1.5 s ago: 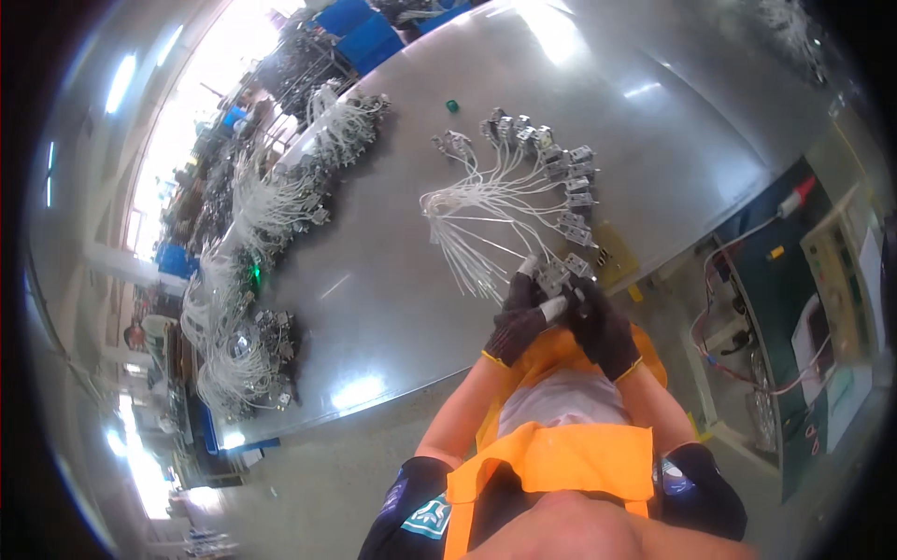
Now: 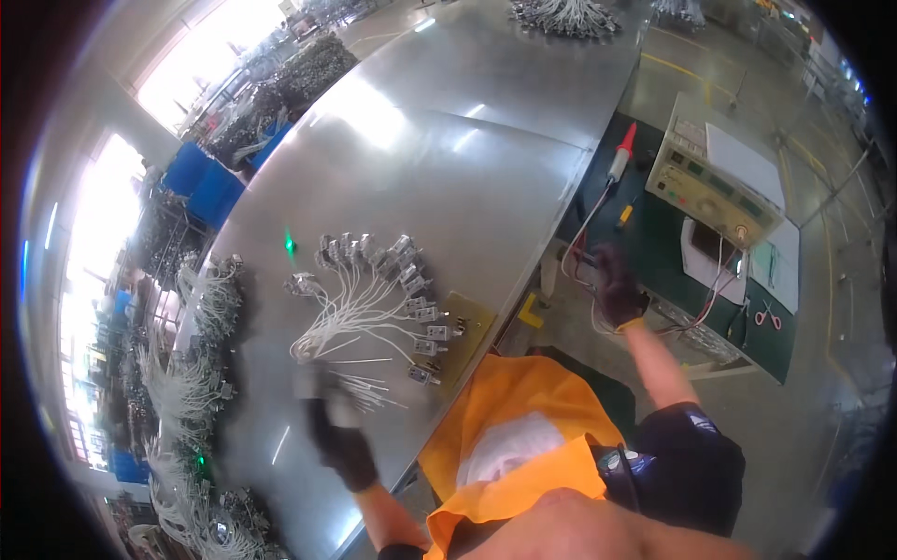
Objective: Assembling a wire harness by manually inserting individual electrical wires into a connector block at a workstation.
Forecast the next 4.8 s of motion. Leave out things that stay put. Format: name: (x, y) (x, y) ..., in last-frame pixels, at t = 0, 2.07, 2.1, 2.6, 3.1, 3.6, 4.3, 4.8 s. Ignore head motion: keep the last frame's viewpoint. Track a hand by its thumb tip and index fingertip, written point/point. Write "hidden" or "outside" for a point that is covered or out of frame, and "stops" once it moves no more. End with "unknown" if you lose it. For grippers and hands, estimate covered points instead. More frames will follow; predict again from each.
large white wire bundle with metal parts: (213, 529) (265, 522) (264, 522) (268, 526) (274, 523) (261, 521) (264, 510) (259, 502)
tied white wire bundle with metal parts: hidden hidden hidden hidden hidden (273, 478) (301, 438) (290, 429)
left hand: (339, 396)/(314, 371) (246, 522)/(235, 555) (241, 523)/(227, 555) (226, 542)/(229, 553) (253, 549)/(254, 547) (237, 515)/(242, 519) (247, 504)/(235, 510) (328, 399)/(272, 386)
right hand: (596, 265)/(596, 254) (375, 348)/(353, 337) (368, 378)/(342, 366) (353, 424)/(326, 412) (329, 440)/(304, 423) (265, 502)/(242, 486) (269, 408)/(260, 408) (235, 429)/(230, 423)

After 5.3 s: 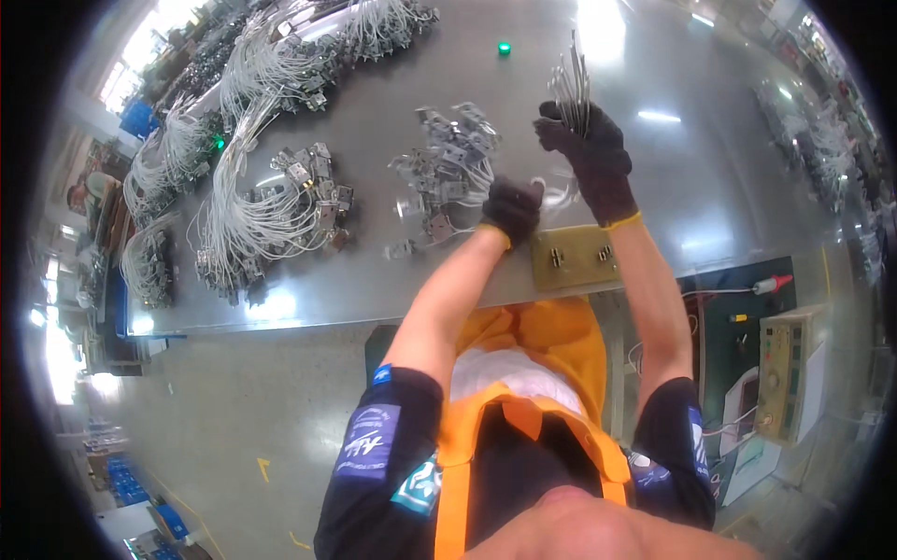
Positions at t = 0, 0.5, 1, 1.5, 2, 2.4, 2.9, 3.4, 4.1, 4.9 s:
tied white wire bundle with metal parts: (491, 182) (474, 184) (480, 218) (475, 209) (507, 177) (484, 181) (485, 173) (495, 166) (497, 162) (503, 161)
small yellow-handled screwdriver: (739, 318) (739, 318) (739, 318) (739, 318) (742, 325) (712, 320) (638, 307) (587, 263) (571, 246) (552, 226)
left hand: (528, 203)/(528, 198) (534, 169)/(530, 151) (554, 205)/(555, 206) (544, 225)/(545, 218) (593, 204)/(579, 174) (532, 306)/(543, 267) (532, 277)/(527, 239) (542, 253)/(532, 227) (574, 264)/(570, 236) (525, 224)/(527, 194)
right hand: (537, 143)/(535, 130) (659, 170)/(649, 157) (640, 158)/(630, 160) (537, 140)/(553, 124) (740, 319)/(748, 322) (755, 326)/(756, 324) (640, 297)/(632, 291) (584, 277)/(575, 263) (585, 282)/(582, 263) (539, 223)/(538, 212)

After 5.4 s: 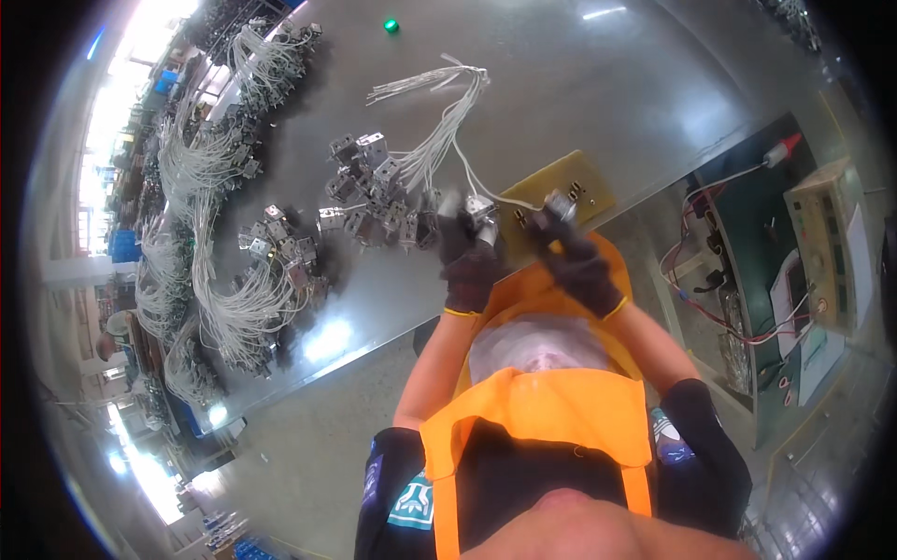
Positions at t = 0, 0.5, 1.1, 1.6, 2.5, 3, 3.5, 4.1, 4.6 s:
tied white wire bundle with metal parts: (428, 154) (428, 147) (452, 156) (451, 155) (442, 142) (438, 152) (445, 153) stops
small yellow-handled screwdriver: (549, 241) (544, 235) (582, 184) (572, 195) (553, 213) (553, 216) (565, 209) (544, 213) (525, 218)
left hand: (481, 222)/(451, 195) (501, 193)/(459, 175) (531, 221)/(507, 188) (555, 216)/(534, 186) (452, 202)/(448, 167) (525, 217)/(499, 192) (539, 214)/(507, 188) (556, 223)/(533, 187) (494, 247)/(478, 211)
right hand: (535, 251)/(531, 219) (533, 244)/(529, 203) (585, 201)/(573, 175) (558, 230)/(557, 223) (536, 221)/(530, 188) (550, 221)/(541, 200) (570, 227)/(560, 206) (563, 223)/(559, 212) (511, 218)/(514, 166)

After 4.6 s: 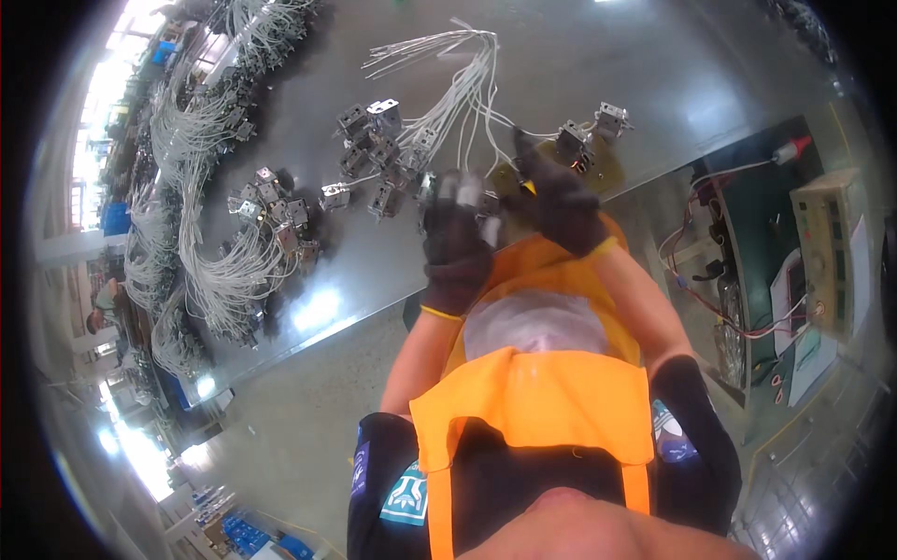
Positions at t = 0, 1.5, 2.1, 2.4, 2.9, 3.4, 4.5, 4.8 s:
tied white wire bundle with metal parts: (446, 119) (456, 102) (447, 93) (457, 95) (464, 107) (460, 107) (430, 86) (436, 85)
small yellow-handled screwdriver: (530, 185) hidden (518, 237) (555, 180) (582, 141) hidden (509, 174) (551, 144)
left hand: (492, 217)/(477, 179) (551, 196)/(536, 161) (479, 197)/(499, 161) (529, 199)/(519, 157) (540, 187)/(513, 160) (542, 180)/(528, 158) (484, 179)/(447, 154) (513, 194)/(497, 158)
right hand: (512, 188)/(517, 134) (561, 201)/(559, 193) (519, 232)/(505, 209) (548, 183)/(540, 159) (586, 158)/(574, 143) (560, 195)/(559, 190) (496, 187)/(486, 158) (536, 157)/(529, 127)

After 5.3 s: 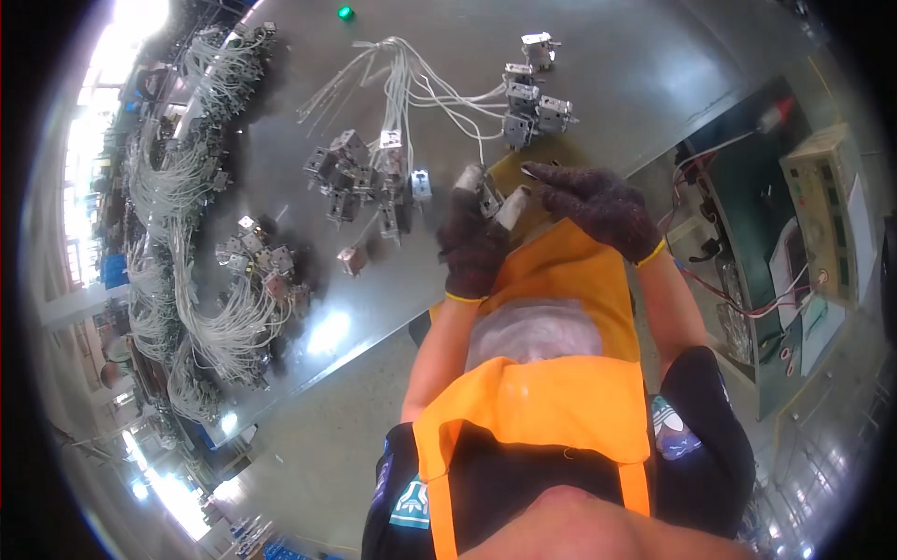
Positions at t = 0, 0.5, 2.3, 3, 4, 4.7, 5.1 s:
tied white wire bundle with metal parts: (406, 112) (400, 115) (439, 123) (433, 133) (432, 120) (425, 123) (421, 112)
small yellow-handled screwdriver: (535, 175) hidden (566, 177) (548, 169) hidden hidden (524, 203)
left hand: (520, 200)/(484, 171) (535, 196)/(509, 166) (445, 216)/(421, 187) (505, 209)/(476, 181) (536, 196)/(519, 177) (481, 229)/(468, 204) (512, 214)/(492, 186)
right hand: (542, 194)/(530, 165) (535, 207)/(537, 205) (553, 195)/(545, 166) (559, 187)/(543, 166) (543, 216)/(537, 205) (534, 194)/(524, 160) (510, 217)/(492, 176)

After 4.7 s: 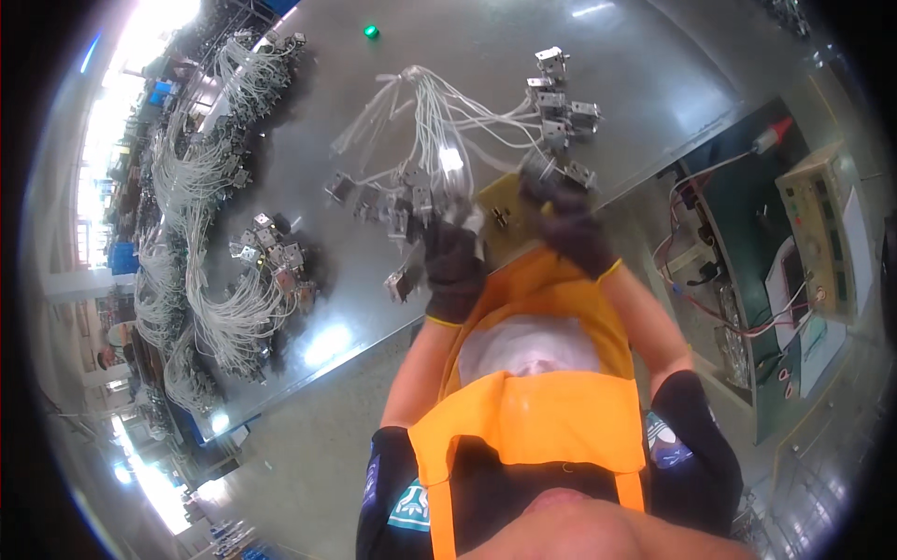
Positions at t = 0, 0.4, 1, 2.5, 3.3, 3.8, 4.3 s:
small yellow-handled screwdriver: hidden (528, 217) (534, 182) hidden (579, 166) hidden hidden
left hand: (486, 240)/(475, 215) (515, 226)/(499, 199) (520, 216)/(485, 186) (499, 202)/(476, 167) (507, 215)/(487, 184) (533, 213)/(506, 178) (535, 210)/(514, 182)
right hand: (537, 209)/(530, 177) (513, 229)/(499, 191) (542, 207)/(529, 184) (517, 278)/(504, 249) (574, 177)/(563, 160) (534, 226)/(523, 204) (544, 221)/(539, 208)

